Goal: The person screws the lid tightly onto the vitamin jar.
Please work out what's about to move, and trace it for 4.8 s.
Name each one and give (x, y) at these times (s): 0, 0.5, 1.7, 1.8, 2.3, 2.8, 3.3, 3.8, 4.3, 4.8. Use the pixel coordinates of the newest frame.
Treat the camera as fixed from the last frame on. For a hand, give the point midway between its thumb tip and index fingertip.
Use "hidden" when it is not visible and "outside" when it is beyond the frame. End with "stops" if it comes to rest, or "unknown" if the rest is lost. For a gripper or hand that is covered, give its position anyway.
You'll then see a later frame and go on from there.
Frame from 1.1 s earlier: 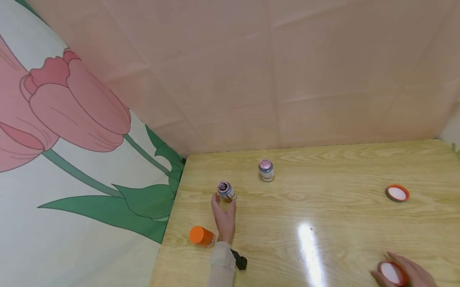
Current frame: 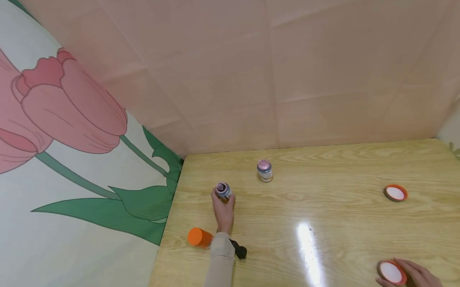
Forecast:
vitamin jar with torn foil seal: (224, 191) (225, 194) (250, 207) (252, 208) (264, 213) (272, 218) (280, 224) (283, 227) (284, 229) (286, 230)
gray lid with orange and white interior: (392, 273) (391, 267) (367, 251) (366, 251) (359, 247) (354, 247) (348, 246) (345, 245) stops
left hand: (233, 191) (235, 193) (261, 206) (264, 207) (275, 213) (284, 218) (292, 224) (294, 227) stops
right hand: (395, 266) (395, 262) (372, 250) (370, 249) (363, 246) (358, 246) (354, 248) (352, 246) stops

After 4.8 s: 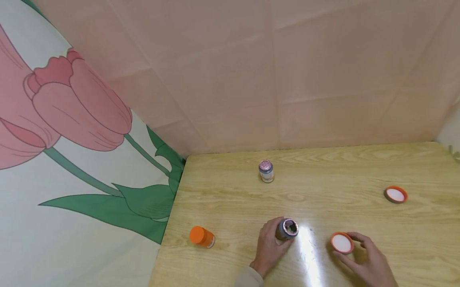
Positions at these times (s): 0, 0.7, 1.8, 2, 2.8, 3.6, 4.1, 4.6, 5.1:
gray lid with orange and white interior: (342, 243) (331, 241) (322, 235) (321, 233) (316, 232) (306, 231) stops
right hand: (351, 245) (339, 243) (330, 238) (328, 236) (324, 234) (314, 232) (312, 233) stops

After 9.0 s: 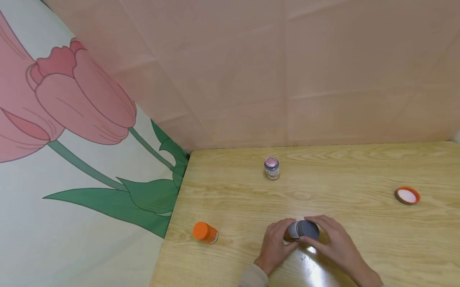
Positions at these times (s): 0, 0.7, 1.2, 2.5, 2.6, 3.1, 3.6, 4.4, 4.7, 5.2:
gray lid with orange and white interior: (309, 230) (307, 230) (309, 231) (302, 230) stops
right hand: (312, 230) (313, 231) (314, 228) (307, 230) (307, 230) (306, 230) (307, 230) (307, 231) (306, 229) (303, 229)

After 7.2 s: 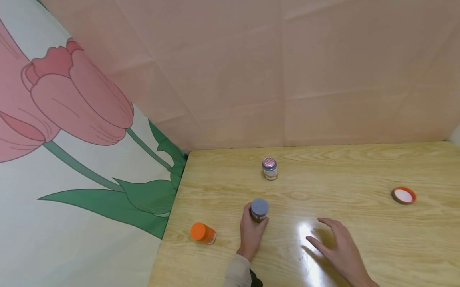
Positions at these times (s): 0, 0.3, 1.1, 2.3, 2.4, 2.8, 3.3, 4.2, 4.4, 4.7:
vitamin jar with torn foil seal: (257, 214) (246, 209) (226, 205) stops
gray lid with orange and white interior: (259, 207) (247, 202) (224, 199) stops
left hand: (270, 210) (258, 205) (236, 201) (243, 213) (246, 214) (250, 212) (255, 205) (263, 186) (265, 181) (268, 176)
right hand: (322, 229) (324, 231) (333, 231) (337, 232) (338, 232) (342, 229) (348, 222) (377, 204) (387, 200) (395, 199)

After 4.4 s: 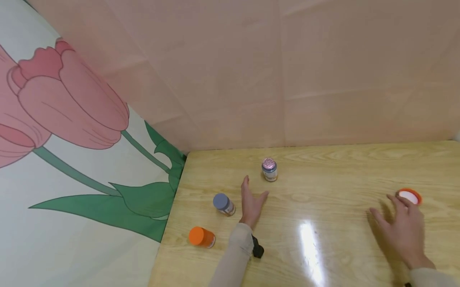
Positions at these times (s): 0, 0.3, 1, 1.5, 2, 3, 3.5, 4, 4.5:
vitamin jar with intact foil seal: (270, 170) (270, 170) (270, 170) (269, 170) (269, 176) (280, 201) (288, 213) (291, 218) (293, 222)
gray lid with orange and white interior: (409, 197) (409, 197) (405, 197) (408, 198) (403, 203) (365, 219) (349, 223) (337, 227) (333, 229)
left hand: (265, 183) (268, 178) (278, 172) (279, 170) (279, 176) (291, 200) (300, 212) (303, 218) (305, 222)
right hand: (390, 202) (398, 200) (410, 197) (420, 197) (408, 203) (370, 219) (358, 224) (345, 227) (341, 228)

